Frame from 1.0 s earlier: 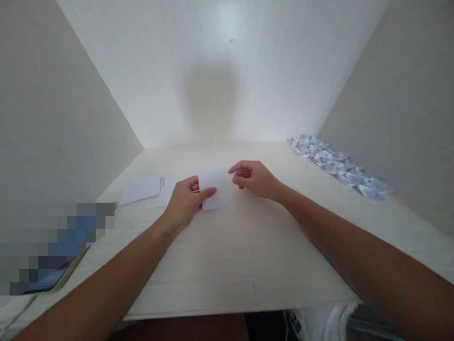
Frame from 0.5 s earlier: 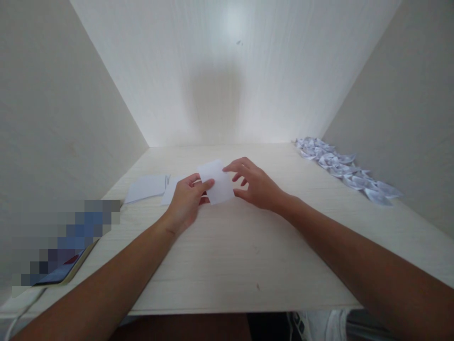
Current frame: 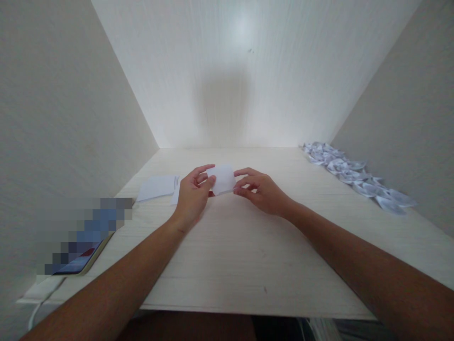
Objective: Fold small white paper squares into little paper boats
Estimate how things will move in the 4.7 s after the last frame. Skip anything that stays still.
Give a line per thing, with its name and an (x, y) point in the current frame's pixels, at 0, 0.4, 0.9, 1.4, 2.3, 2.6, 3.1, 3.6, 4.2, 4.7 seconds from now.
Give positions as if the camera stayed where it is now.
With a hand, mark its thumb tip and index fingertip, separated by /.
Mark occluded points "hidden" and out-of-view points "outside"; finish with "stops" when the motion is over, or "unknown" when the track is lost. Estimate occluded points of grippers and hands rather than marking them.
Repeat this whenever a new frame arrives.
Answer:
small white paper square: (222, 180) (227, 182) (230, 183) (233, 189) (232, 186) (233, 187) (233, 188) (229, 186) (233, 184) (233, 183)
left hand: (221, 175)/(215, 166) (223, 177)/(222, 167) (236, 183)/(228, 172) (234, 183)/(227, 180) (232, 181)/(226, 171) (234, 181)/(226, 173) (233, 180)/(226, 174) (230, 179)/(223, 172) (236, 187)/(230, 187) (236, 190)/(229, 188)
right hand: (234, 189)/(234, 193) (234, 185)/(238, 187) (233, 183)/(242, 186) (232, 184)/(241, 175) (235, 179)/(236, 170) (236, 179)/(236, 171) (234, 183)/(235, 172) (232, 193)/(231, 180) (232, 192)/(234, 185) (233, 187)/(235, 185)

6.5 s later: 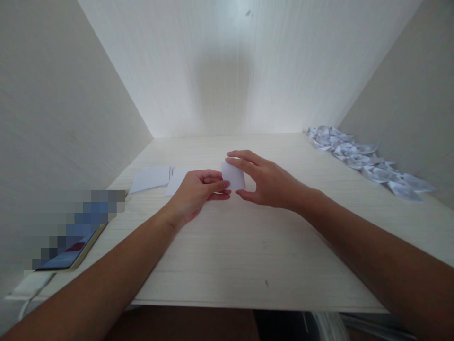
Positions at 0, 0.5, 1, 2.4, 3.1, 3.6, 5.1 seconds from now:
left hand: (234, 182)/(228, 178) (235, 184)/(230, 179) (236, 183)/(230, 179) (229, 174)/(230, 170) (229, 177)/(229, 171) (229, 179)/(228, 172) (227, 180)/(228, 170)
right hand: (241, 188)/(224, 161) (241, 190)/(226, 165) (236, 190)/(226, 164) (233, 172)/(233, 172) (233, 172)/(233, 170) (232, 176)/(231, 174) (237, 170)/(236, 170)

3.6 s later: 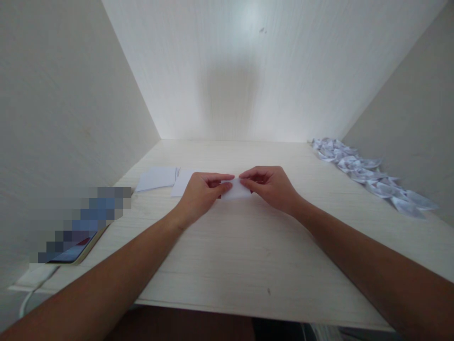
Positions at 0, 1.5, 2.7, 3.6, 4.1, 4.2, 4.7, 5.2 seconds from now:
small white paper square: (236, 189) (234, 187) (235, 188) (234, 188) (236, 189) (237, 192) (242, 198) (241, 197)
left hand: (236, 185)/(235, 177) (233, 185)/(234, 176) (233, 185)/(235, 177) (236, 179)/(228, 169) (237, 183)/(228, 171) (238, 185)/(230, 172) stops
right hand: (239, 181)/(238, 180) (244, 176)/(243, 176) (240, 180)/(238, 180) (238, 184)/(241, 190) (235, 184)/(237, 189) (235, 184)/(240, 191) stops

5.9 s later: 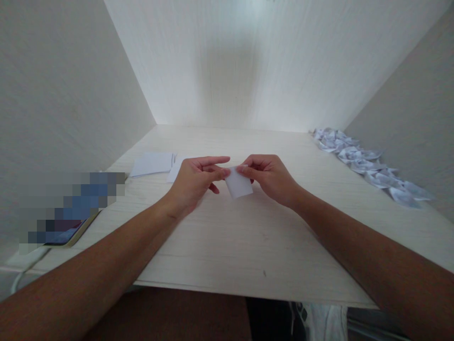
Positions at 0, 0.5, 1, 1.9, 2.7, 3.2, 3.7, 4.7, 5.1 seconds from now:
small white paper square: (239, 183) (238, 190) (244, 193) (239, 194) (240, 196) (240, 195) (245, 199) (241, 182) (235, 181)
left hand: (235, 170)/(230, 159) (235, 183)/(233, 171) (236, 189)/(236, 189) (235, 202)/(234, 186) (240, 214)/(237, 189) (247, 236)/(245, 208) (249, 256)/(256, 221) (236, 190)/(221, 179) (229, 196)/(228, 184)
right hand: (236, 166)/(241, 176) (236, 177)/(241, 182) (248, 181)/(245, 186) (240, 179)/(241, 181) (237, 180)/(241, 173) (236, 180)/(238, 174) (236, 180)/(239, 173) (234, 160)/(246, 170) (232, 175)/(240, 178)

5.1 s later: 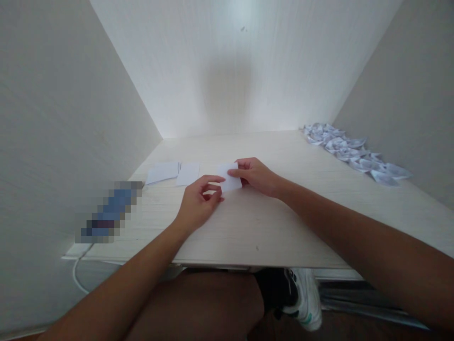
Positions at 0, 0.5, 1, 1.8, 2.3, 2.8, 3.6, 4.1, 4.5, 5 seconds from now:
small white paper square: (229, 178) (228, 179) (217, 171) (217, 170) (216, 173) (216, 176) (219, 182) (221, 189) (221, 191) (222, 185)
left hand: (225, 190)/(224, 181) (224, 190)/(224, 179) (214, 178)/(214, 176) (213, 178)/(206, 162) (213, 177)/(208, 165) (215, 178)/(211, 169) (219, 180)/(216, 175) (221, 184)/(215, 175) (222, 186)/(218, 178) (224, 184)/(215, 172)
right hand: (226, 174)/(234, 175) (225, 175)/(238, 180) (222, 178)/(222, 172) (219, 171)/(225, 180) (218, 172)/(225, 171) (217, 172)/(219, 166) (219, 178)/(220, 176) (221, 184)/(225, 187) (222, 189)/(226, 193) (215, 183)/(225, 188)

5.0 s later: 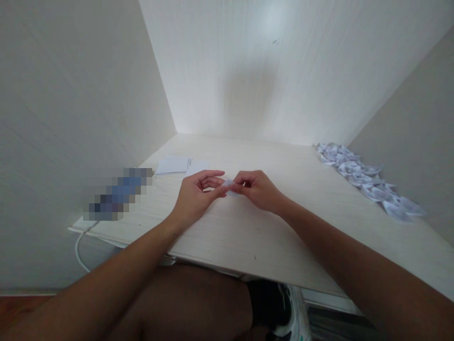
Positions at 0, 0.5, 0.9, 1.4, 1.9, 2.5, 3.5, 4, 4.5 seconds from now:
small white paper square: (231, 189) (232, 193) (233, 192) (238, 194) (241, 194) (242, 198) (243, 194) (244, 201) (245, 192)
left hand: (233, 188)/(225, 174) (231, 187)/(222, 170) (231, 186)/(224, 172) (237, 187)/(233, 174) (240, 187)/(237, 175) (241, 191)/(239, 178) (245, 187)/(238, 175) (245, 195)/(239, 174) (247, 197)/(244, 173)
right hand: (225, 185)/(232, 192) (230, 184)/(231, 192) (232, 182)/(234, 190) (231, 180)/(236, 188) (234, 181)/(241, 191) (234, 183)/(243, 192) (238, 179)/(243, 186) (235, 187)/(244, 194) (238, 177)/(247, 184)

